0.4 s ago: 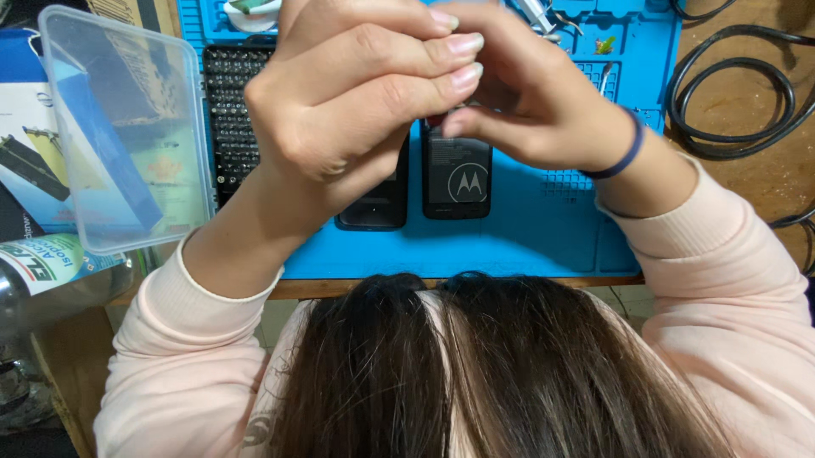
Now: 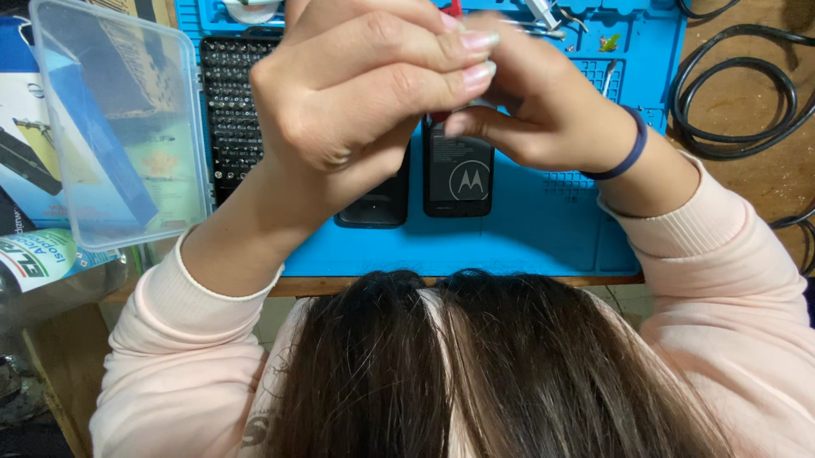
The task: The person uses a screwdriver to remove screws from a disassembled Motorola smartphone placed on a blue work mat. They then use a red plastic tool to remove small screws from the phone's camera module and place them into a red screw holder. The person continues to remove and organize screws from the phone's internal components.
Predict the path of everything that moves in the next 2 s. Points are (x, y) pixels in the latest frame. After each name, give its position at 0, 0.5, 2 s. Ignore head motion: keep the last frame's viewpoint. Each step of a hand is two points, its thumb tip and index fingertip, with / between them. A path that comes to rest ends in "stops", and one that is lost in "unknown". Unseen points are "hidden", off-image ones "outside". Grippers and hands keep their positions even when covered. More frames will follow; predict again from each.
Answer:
left hand: (449, 83)/(487, 77) (447, 61)/(473, 75) (477, 109)/(515, 100)
right hand: (452, 126)/(435, 53) (442, 99)/(445, 64) (449, 154)/(436, 80)

